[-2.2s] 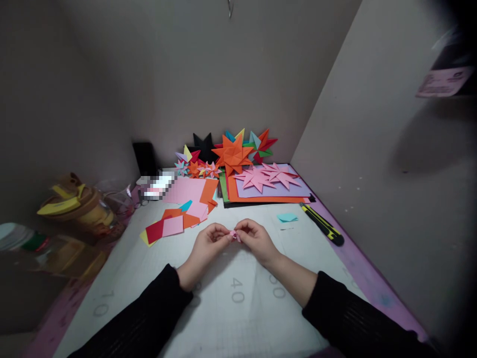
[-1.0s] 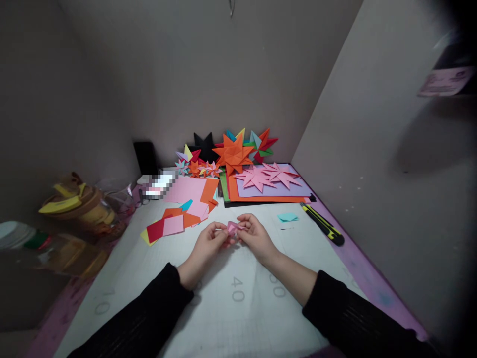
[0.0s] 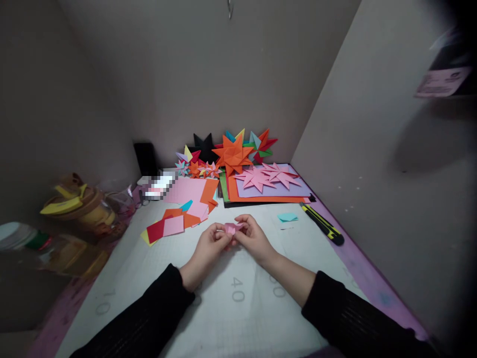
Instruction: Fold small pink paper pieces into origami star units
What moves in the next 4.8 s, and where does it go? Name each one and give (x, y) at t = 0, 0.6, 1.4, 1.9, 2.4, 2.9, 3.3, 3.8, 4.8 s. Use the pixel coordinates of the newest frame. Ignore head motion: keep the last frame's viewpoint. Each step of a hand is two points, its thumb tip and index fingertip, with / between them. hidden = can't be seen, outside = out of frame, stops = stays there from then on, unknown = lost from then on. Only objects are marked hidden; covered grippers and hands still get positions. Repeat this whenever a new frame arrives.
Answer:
small folded pink origami unit: (232, 229) (240, 229) (236, 234) (235, 234) (234, 238) (235, 240) (233, 239) stops
right hand: (233, 233)/(237, 221) (235, 232)/(240, 220) (245, 224)/(238, 227) (236, 229)/(236, 231) (235, 235)/(235, 238) (237, 237)/(236, 240) (238, 235)/(237, 238) (235, 237)/(232, 238) (235, 233)/(237, 235)

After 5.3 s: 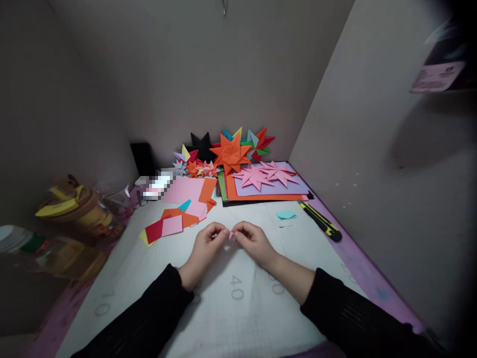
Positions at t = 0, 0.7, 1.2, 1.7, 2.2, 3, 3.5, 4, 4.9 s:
right hand: (235, 233)/(233, 236) (235, 229)/(235, 234) (236, 228)/(237, 233) (237, 227)/(237, 232) (237, 227)/(237, 233) (236, 231)/(236, 237) (238, 226)/(236, 222) (229, 230)/(237, 237) (235, 228)/(235, 230)

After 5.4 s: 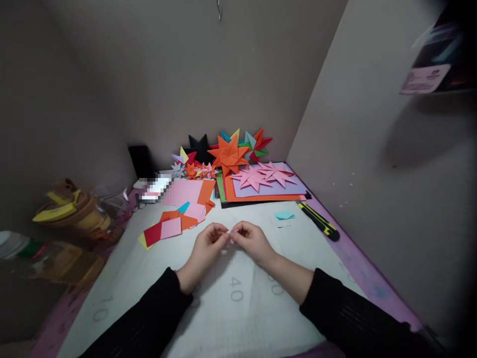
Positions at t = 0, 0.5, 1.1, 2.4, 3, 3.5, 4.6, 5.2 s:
left hand: (230, 235)/(227, 233) (228, 234)/(224, 230) (231, 234)/(227, 233) (229, 235)/(224, 232) (224, 230)/(216, 221) (224, 236)/(221, 225) (228, 232)/(225, 235) (231, 235)/(229, 233)

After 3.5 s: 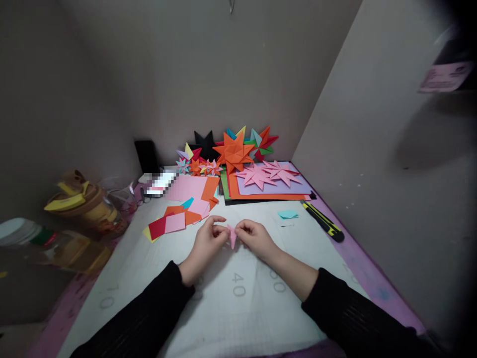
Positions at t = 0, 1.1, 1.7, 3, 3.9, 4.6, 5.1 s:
small folded pink origami unit: (233, 237) (233, 231) (233, 229) (233, 232) (232, 231) (237, 214) (216, 205)
left hand: (228, 232)/(225, 222) (232, 229)/(228, 231) (235, 231)/(232, 230) (229, 228)/(227, 222) (229, 227)/(226, 223) (226, 232)/(225, 230) (218, 230)/(221, 229)
right hand: (236, 230)/(237, 235) (236, 229)/(236, 229) (238, 229)/(234, 229) (239, 226)/(241, 233) (236, 229)/(239, 236) (239, 210)/(240, 216) (217, 200)/(216, 204)

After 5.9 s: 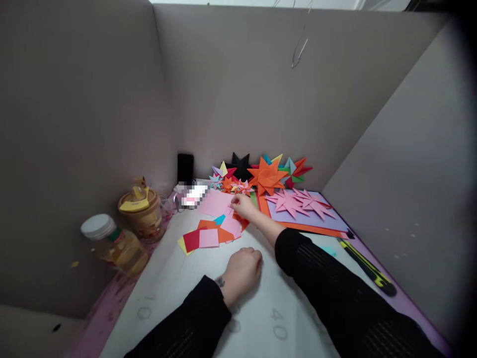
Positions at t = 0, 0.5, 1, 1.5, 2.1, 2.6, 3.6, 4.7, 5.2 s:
small pink paper square: (232, 225) (231, 225) (235, 206) (291, 279) (290, 281) (291, 273) (269, 248) (271, 252) (272, 254)
left hand: (258, 262)/(260, 266) (259, 263)/(259, 266) (256, 261)/(259, 263) (210, 200)/(199, 186) (206, 193)/(189, 180) (213, 187)/(193, 178) (261, 244)/(258, 244) (268, 248)/(258, 236) (269, 250)/(259, 244)
right hand: (232, 207)/(232, 204) (228, 231)/(230, 219) (238, 208)/(239, 203) (295, 277)/(292, 270) (293, 283)/(288, 268) (293, 270)/(288, 258) (284, 253)/(277, 242) (283, 253)/(279, 253) (281, 260)/(281, 251)

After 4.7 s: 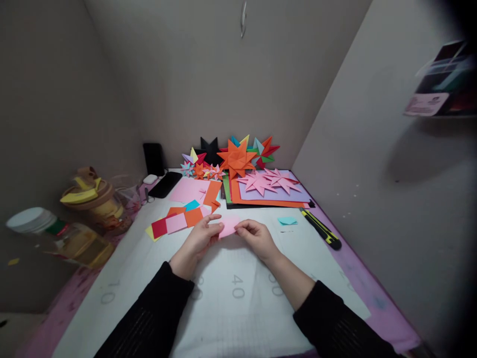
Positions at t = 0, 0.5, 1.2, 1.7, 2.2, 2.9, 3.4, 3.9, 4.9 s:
small pink paper square: (228, 228) (228, 229) (234, 227) (241, 229) (237, 233) (224, 227) (230, 233) stops
left hand: (226, 225)/(221, 216) (227, 226)/(220, 223) (231, 229)/(229, 227) (234, 232)/(231, 230) (233, 229)/(233, 233) (234, 231)/(221, 221) (241, 241)/(229, 223) (241, 244)/(232, 225) (240, 238)/(238, 226)
right hand: (238, 227)/(236, 228) (235, 234)/(238, 226) (239, 226)/(242, 219) (241, 242)/(240, 209) (231, 241)/(238, 209) (227, 254)/(234, 214) (234, 234)/(236, 233) stops

